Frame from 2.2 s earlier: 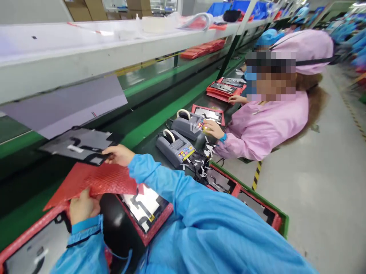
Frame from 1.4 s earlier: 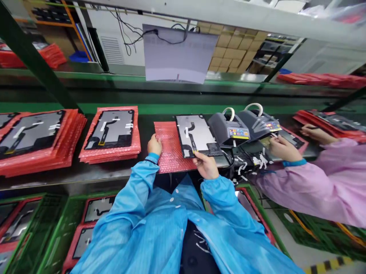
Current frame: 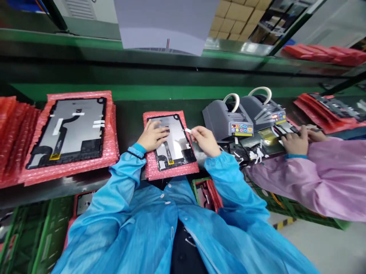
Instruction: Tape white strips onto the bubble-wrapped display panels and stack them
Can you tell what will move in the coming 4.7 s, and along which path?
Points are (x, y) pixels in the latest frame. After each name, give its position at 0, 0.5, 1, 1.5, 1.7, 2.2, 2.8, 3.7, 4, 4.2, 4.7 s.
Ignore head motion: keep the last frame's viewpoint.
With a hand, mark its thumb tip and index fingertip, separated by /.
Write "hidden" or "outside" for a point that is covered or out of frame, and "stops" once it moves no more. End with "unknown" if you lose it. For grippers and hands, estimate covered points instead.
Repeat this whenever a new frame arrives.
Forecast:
white tape strip: (188, 131) (167, 129) (168, 129) (168, 129) (168, 129) (168, 129) hidden hidden hidden hidden hidden
white tape strip: hidden hidden (233, 140) (235, 139) (244, 142) (252, 139) (208, 125) (193, 125) (192, 125) (191, 128) (187, 133)
white tape strip: hidden hidden hidden hidden hidden (237, 140) (195, 138) (184, 138) (184, 138) (184, 139) (186, 137)
left hand: (166, 138)/(169, 135) (167, 140)/(170, 135) (167, 140)/(169, 135) (167, 137)/(167, 134) (171, 137)/(170, 133) (192, 150)/(191, 147) (195, 136)/(189, 139) (182, 137)/(179, 140) (182, 137)/(179, 141) (181, 138)/(179, 141) (183, 131)/(182, 133)
right hand: (190, 130)/(192, 136) (169, 127)/(169, 131) (176, 127)/(183, 130) (238, 138)/(232, 145) (244, 140)/(240, 145) (242, 138)/(247, 143) (197, 138)/(208, 130) (186, 137)/(193, 129) (187, 138)/(193, 130) (185, 139)/(192, 130) (189, 132)/(190, 136)

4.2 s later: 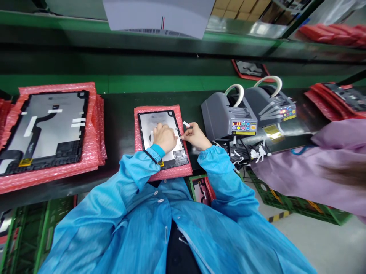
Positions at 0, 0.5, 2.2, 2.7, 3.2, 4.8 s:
display panel with flex cable: (162, 140) (162, 140) (162, 140) (162, 140) (160, 139) (156, 148)
red bubble wrap sleeve: (162, 144) (162, 144) (162, 144) (162, 144) (158, 145) (158, 152)
white tape strip: (186, 125) (181, 131) (181, 135) stops
left hand: (176, 137)/(173, 140) (177, 129)/(176, 131) (157, 126)/(150, 127) (143, 136)/(137, 139) (143, 135)/(137, 138) (134, 140)/(136, 136)
right hand: (179, 138)/(188, 128) (183, 131)/(185, 134) (176, 128)/(180, 131) (180, 128)/(177, 126) (179, 124)/(178, 124) (200, 72)/(199, 72)

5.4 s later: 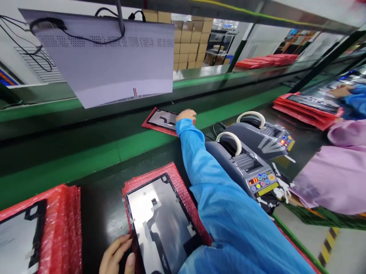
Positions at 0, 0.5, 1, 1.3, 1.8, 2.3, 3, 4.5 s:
display panel on red bubble wrap: (189, 121) (154, 124) (175, 251) (177, 253) stops
white tape strip: hidden hidden (270, 212) (270, 212) (259, 204) (165, 210) (165, 211) hidden

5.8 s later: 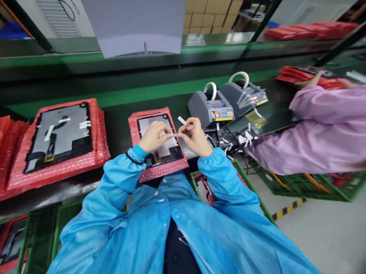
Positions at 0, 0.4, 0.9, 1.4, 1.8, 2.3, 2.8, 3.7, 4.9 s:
white tape strip: (182, 120) (184, 118) (180, 121) (179, 124) (176, 129) (183, 127) stops
left hand: (173, 133)/(168, 134) (168, 130)/(165, 133) (170, 132)/(167, 137) (170, 135)/(168, 139) (169, 136)/(165, 137) (163, 127)/(158, 128) (161, 129)/(158, 128) (160, 131)/(158, 131) (158, 129)/(156, 128)
right hand: (179, 134)/(185, 125) (178, 129)/(187, 122) (175, 133)/(183, 124) (176, 136)/(181, 127) (174, 137)/(181, 131) (181, 130)/(186, 130) stops

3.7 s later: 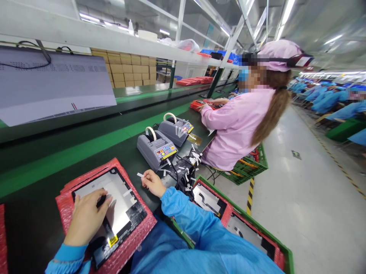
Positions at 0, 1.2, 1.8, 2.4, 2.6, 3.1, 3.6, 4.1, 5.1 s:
white tape strip: (140, 175) (141, 176) (141, 173) (122, 189) (120, 188) (123, 188) (126, 190) stops
left hand: (110, 197)/(108, 195) (106, 196)/(104, 193) (103, 191)/(103, 189) (123, 184)/(121, 187) (121, 184)/(118, 190) (123, 185)/(121, 191) (125, 188)/(123, 195) (125, 191)/(121, 194) (74, 228)/(70, 235)
right hand: (139, 178)/(144, 177) (139, 179)/(144, 178) (141, 177)/(144, 176) (126, 184)/(130, 186) (126, 180)/(130, 181) (126, 185)/(131, 185) (131, 186)/(133, 188) (125, 191)/(138, 187) (126, 194)/(128, 191)

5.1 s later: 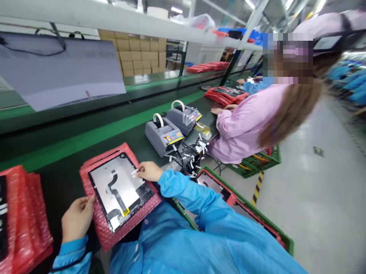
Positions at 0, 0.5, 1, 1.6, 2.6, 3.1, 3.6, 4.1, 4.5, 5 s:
display panel on red bubble wrap: (120, 190) (120, 190) (121, 188) (123, 181) outside outside outside stops
stack of bubble-wrapped panels: (20, 217) (20, 217) (20, 217) (20, 217) (1, 243) (3, 241) outside stops
white tape strip: hidden hidden hidden hidden hidden hidden (163, 157) (175, 149) (185, 145) (186, 142)
right hand: (136, 174)/(138, 171) (131, 171)/(138, 173) (134, 163)/(136, 166) (134, 158)/(135, 160) unknown

